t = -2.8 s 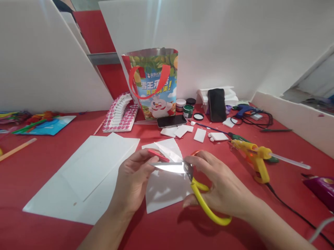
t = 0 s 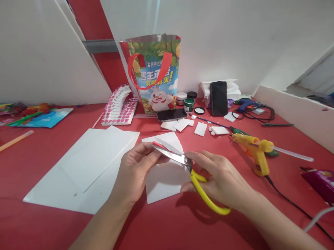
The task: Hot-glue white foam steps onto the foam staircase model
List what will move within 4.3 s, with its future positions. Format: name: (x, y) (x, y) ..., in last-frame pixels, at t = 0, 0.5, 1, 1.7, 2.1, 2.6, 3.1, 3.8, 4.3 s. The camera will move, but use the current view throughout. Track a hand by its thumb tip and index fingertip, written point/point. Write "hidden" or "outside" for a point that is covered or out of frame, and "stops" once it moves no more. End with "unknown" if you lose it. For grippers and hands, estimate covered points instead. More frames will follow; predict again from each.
right hand: (181, 188)/(185, 158) (182, 187)/(185, 159) (181, 187)/(186, 159) (183, 185)/(187, 160) (184, 182)/(186, 158) (189, 171)/(188, 158) (187, 176)/(187, 161) (181, 183)/(188, 155) (180, 181)/(187, 155)

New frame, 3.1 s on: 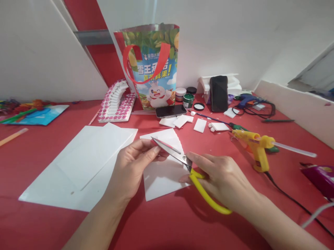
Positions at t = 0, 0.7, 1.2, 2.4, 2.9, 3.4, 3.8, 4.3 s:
scissors with yellow and red handles: (190, 167) (192, 165) (191, 165) (191, 166) (191, 167) (204, 150) (207, 146) (202, 151)
short red strip: (162, 144) (160, 143) (162, 144) (162, 145) (163, 147) (161, 148) (158, 149) (169, 161)
left hand: (160, 146)/(160, 145) (161, 146)/(162, 146) (162, 149)/(163, 149) (162, 149)/(164, 147) (163, 149)/(164, 148) (161, 147)/(160, 149) (160, 149)/(163, 145) (175, 162)/(173, 166)
right hand: (186, 174)/(186, 158) (180, 180)/(187, 152) (178, 178)/(186, 151) (182, 178)/(187, 155) (190, 167)/(190, 156) (194, 151)/(200, 149) (205, 150)/(210, 149) (205, 156)/(211, 157)

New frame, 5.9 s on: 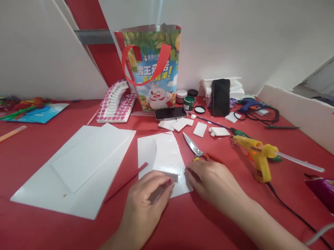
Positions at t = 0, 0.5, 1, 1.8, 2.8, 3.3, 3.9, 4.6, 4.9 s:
scissors with yellow and red handles: (201, 156) (201, 156) (201, 156) (201, 156) (200, 157) (205, 159) (217, 221) (209, 215) (209, 216)
short red strip: (169, 181) (173, 177) (172, 178) (172, 179) (165, 186) (170, 185) (182, 191) stops
left hand: (169, 184)/(172, 187) (172, 180)/(176, 182) (172, 181)/(175, 182) (172, 181)/(175, 184) (163, 187)/(168, 188) (166, 186)/(174, 196) (178, 197)/(186, 202) (180, 196)/(186, 205) (179, 194)/(183, 207)
right hand: (190, 170)/(195, 180) (187, 172)/(191, 176) (186, 172)/(192, 177) (186, 173)/(193, 178) (206, 167)/(209, 166) (214, 171)/(212, 164) outside/(205, 201) outside/(198, 195) outside/(199, 197)

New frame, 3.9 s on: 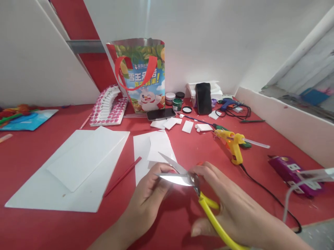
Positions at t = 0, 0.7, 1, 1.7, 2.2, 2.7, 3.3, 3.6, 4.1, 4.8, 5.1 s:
scissors with yellow and red handles: (199, 190) (194, 189) (194, 190) (208, 192) (222, 187) (201, 157) (193, 154) (193, 156) (192, 155) stops
short red strip: (172, 172) (170, 172) (170, 172) (186, 172) (197, 172) (171, 177) (163, 167) (164, 165) (164, 165) (159, 167) (159, 168)
left hand: (169, 176)/(175, 180) (170, 176)/(175, 182) (170, 175)/(173, 185) (181, 173)/(187, 179) (199, 167)/(198, 179) (176, 179)/(174, 182) (167, 169)/(169, 170) (168, 168)/(168, 170) (167, 168)/(168, 171) (163, 168)/(168, 172) (162, 168)/(168, 172)
right hand: (187, 229)/(190, 178) (183, 223)/(186, 175) (183, 225)/(186, 177) (191, 216)/(196, 181) (208, 193)/(212, 186) (203, 161)/(205, 159) (197, 159)/(196, 153) (196, 160)/(197, 157) (198, 161)/(198, 156) (189, 173)/(164, 161) (189, 173)/(164, 161)

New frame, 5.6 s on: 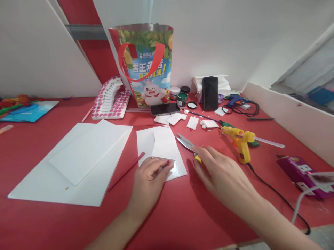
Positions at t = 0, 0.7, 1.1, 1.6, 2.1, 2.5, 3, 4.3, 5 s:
scissors with yellow and red handles: (197, 151) (201, 155) (221, 183) (199, 193) (195, 191) (194, 191) (194, 192) (200, 196) (203, 152)
short red strip: (166, 164) (175, 175) (175, 174) (175, 175) (172, 174) (172, 174) hidden hidden (174, 170)
left hand: (170, 166)/(174, 168) (176, 176)/(181, 182) (174, 176)/(180, 183) (171, 179)/(177, 186) (170, 177)/(175, 185) (170, 178)/(173, 188) (168, 177)/(170, 188) (177, 174)/(184, 180) (174, 171)/(178, 173)
right hand: (200, 159)/(195, 155) (211, 165)/(207, 157) (207, 193)/(208, 171) (185, 220)/(190, 181) (181, 220)/(186, 182) (179, 218)/(185, 181) (179, 219)/(185, 184) (179, 213)/(189, 188) (200, 158)/(205, 153)

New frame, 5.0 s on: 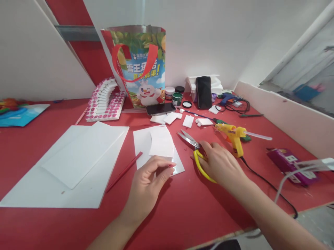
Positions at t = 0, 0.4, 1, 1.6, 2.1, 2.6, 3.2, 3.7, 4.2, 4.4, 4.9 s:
scissors with yellow and red handles: (199, 149) (196, 149) (196, 149) (196, 149) (200, 154) (199, 152) (195, 153) (194, 154) (196, 156) stops
short red strip: (172, 166) (167, 164) (170, 164) (173, 165) (170, 166) (165, 163) (167, 161) (167, 161) (166, 160) (166, 160) (162, 163)
left hand: (171, 167)/(175, 169) (170, 165)/(169, 169) (170, 165)/(172, 165) (173, 168)/(174, 170) (171, 167)/(173, 168) (168, 167)/(167, 167) (168, 164)/(168, 164) (169, 162)/(170, 163) (169, 163)/(170, 163) (169, 163)/(171, 164) (166, 162)/(170, 166)
right hand: (197, 154)/(201, 150) (192, 160)/(192, 161) (175, 167)/(173, 176) (194, 162)/(192, 158) (211, 164)/(206, 154) (206, 163)/(201, 152) (202, 166)/(198, 155) (202, 167)/(197, 156) (199, 166)/(198, 162) (201, 165)/(194, 157) (187, 173)/(166, 156)

